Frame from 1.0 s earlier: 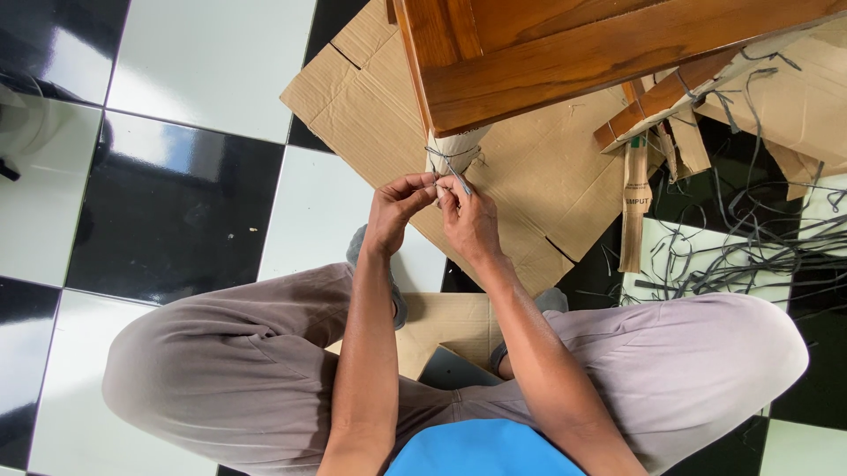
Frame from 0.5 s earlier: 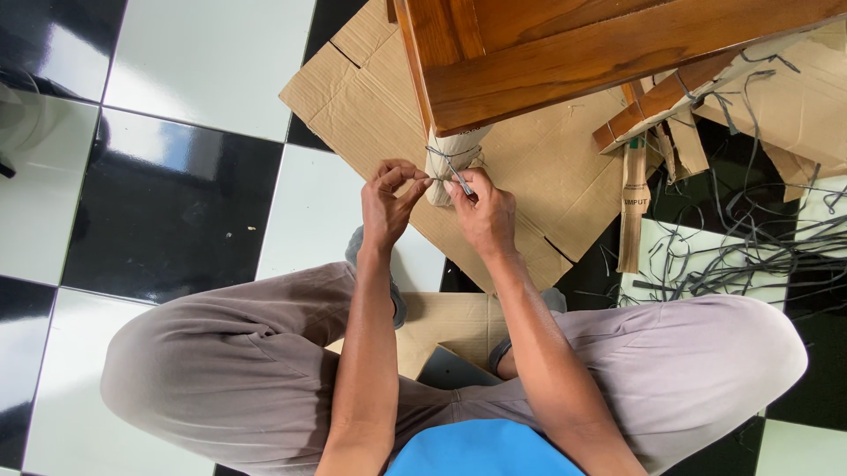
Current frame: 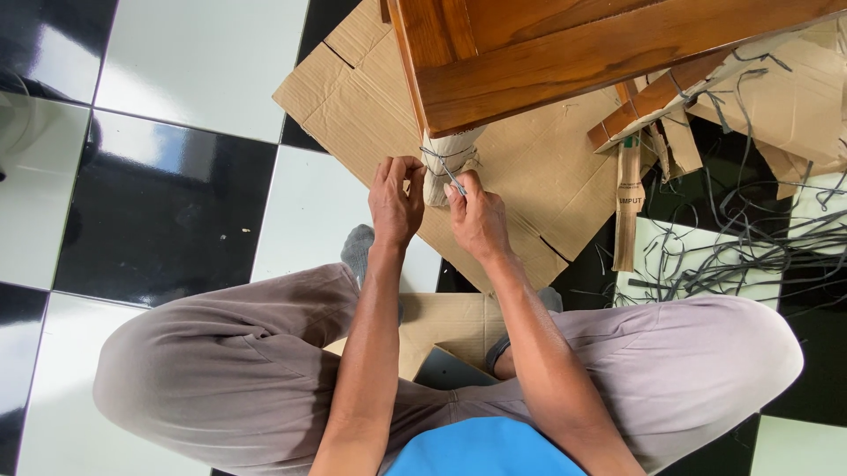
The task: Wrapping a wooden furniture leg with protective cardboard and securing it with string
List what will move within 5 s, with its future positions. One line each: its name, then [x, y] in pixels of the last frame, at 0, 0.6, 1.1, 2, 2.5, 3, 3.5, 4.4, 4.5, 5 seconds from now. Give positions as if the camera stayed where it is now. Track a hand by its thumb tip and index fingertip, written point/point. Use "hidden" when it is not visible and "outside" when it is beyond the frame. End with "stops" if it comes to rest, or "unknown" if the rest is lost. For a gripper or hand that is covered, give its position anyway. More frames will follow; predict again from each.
dark grey string: [435, 175] [436, 179] [437, 198] [421, 202] [427, 188] [430, 182] stops
left hand: [424, 169]/[420, 170] [423, 176]/[419, 181] [442, 192]/[438, 190] [426, 207]/[424, 198] [423, 191]/[422, 190] [427, 179]/[429, 184] [427, 178]/[429, 179] [426, 178]/[429, 181] [428, 180]/[430, 182] [433, 189]/[430, 179]
right hand: [449, 188]/[453, 190] [449, 193]/[453, 196] [438, 209]/[436, 209] [425, 190]/[425, 189] [431, 188]/[427, 183] [432, 184]/[432, 182] [438, 184]/[443, 181] [437, 185]/[430, 179] stops

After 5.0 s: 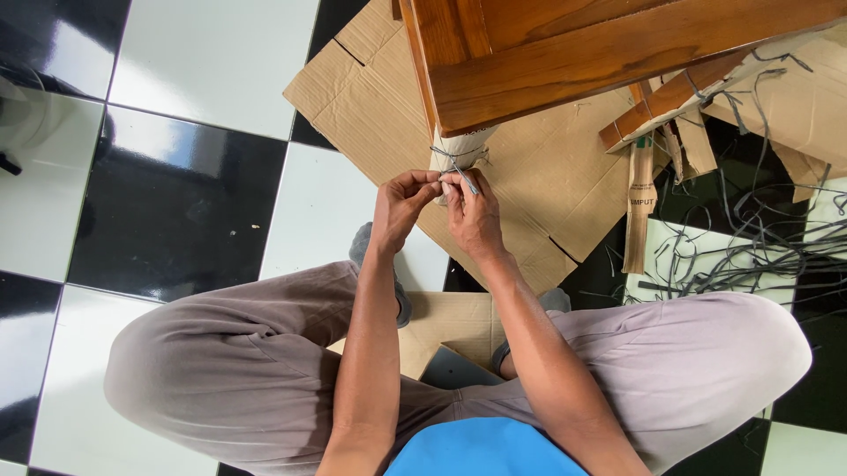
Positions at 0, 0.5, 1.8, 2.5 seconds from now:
left hand: [441, 188]/[439, 177] [439, 184]/[439, 176] [436, 165]/[436, 166] [432, 160]/[432, 164]
right hand: [446, 184]/[442, 180] [447, 184]/[443, 180] [461, 181]/[461, 180] [453, 189]/[455, 189]

